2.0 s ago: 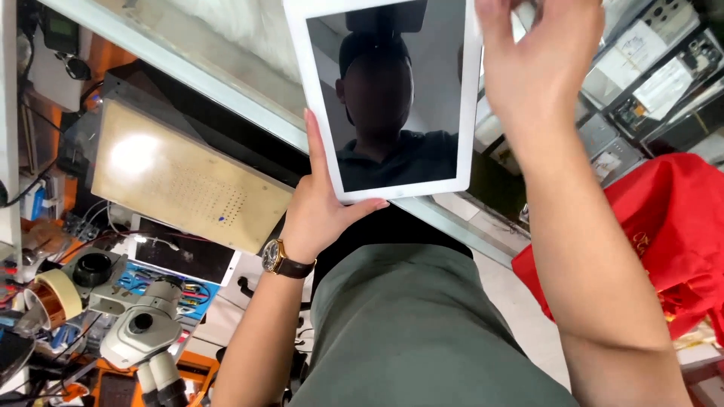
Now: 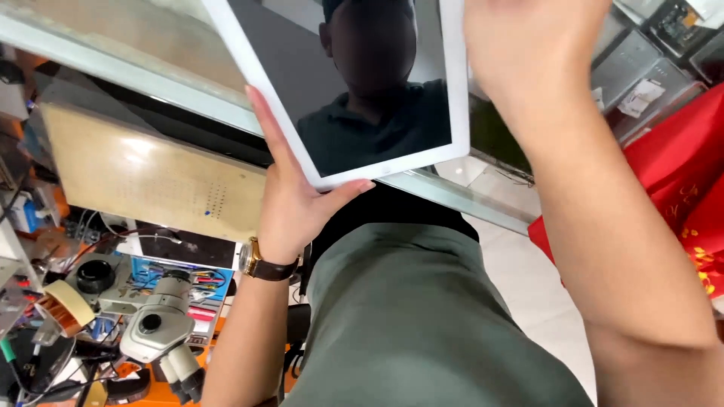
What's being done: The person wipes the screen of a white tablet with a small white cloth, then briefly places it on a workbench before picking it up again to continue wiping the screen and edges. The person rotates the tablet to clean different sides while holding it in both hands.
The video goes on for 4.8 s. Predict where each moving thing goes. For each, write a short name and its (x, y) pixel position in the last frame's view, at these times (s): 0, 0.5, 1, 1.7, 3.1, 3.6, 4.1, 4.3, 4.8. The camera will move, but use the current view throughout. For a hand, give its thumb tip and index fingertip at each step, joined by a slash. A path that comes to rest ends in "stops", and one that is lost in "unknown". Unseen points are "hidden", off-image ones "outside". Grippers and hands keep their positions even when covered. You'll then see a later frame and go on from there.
white tablet: (351, 68) (352, 66) (352, 59) (345, 45) (359, 104) (355, 121) (367, 119) (364, 117) (357, 107)
left hand: (370, 176)/(244, 94) (367, 179)/(250, 98) (369, 181)/(255, 97) (366, 180)/(254, 100) (370, 184)/(245, 98) (366, 184)/(251, 100) (375, 185)/(255, 96) stops

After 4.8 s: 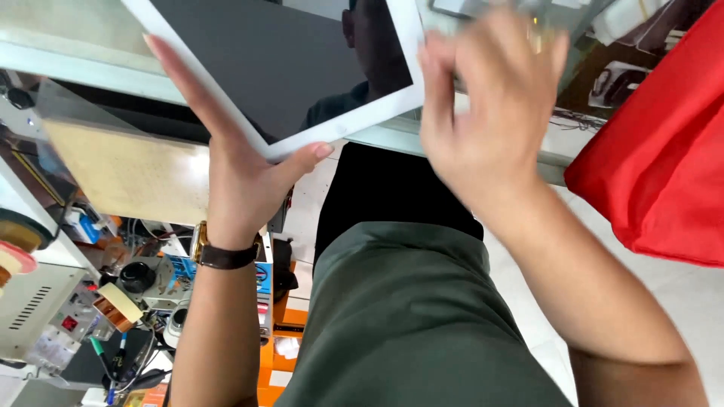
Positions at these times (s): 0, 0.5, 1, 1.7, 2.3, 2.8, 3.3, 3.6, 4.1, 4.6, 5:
white tablet: (288, 51) (279, 54) (286, 44) (323, 71) (330, 92) (331, 82) (324, 78) (325, 78) (332, 81) (331, 80) (321, 81)
small white cloth: hidden hidden (443, 66) (446, 81) (451, 92) (428, 100) (414, 108) (420, 105) (419, 109) (425, 110) (428, 105)
left hand: (327, 146)/(161, 54) (326, 142)/(167, 55) (329, 143)/(164, 52) (332, 138)/(186, 59) (326, 139)/(222, 63) (334, 136)/(192, 59) (328, 138)/(184, 56) (330, 138)/(184, 56) (336, 139)/(196, 58) (334, 140)/(196, 56) (330, 139)/(185, 55)
right hand: (440, 41)/(436, 66) (454, 49)/(430, 62) (437, 64)/(433, 77) (437, 82)/(451, 86) (448, 94)/(439, 105) (426, 114)/(419, 113) (424, 130)/(412, 116) (426, 128)/(413, 114) (423, 132)/(414, 121) (429, 131)/(418, 122) (438, 127)/(417, 115)

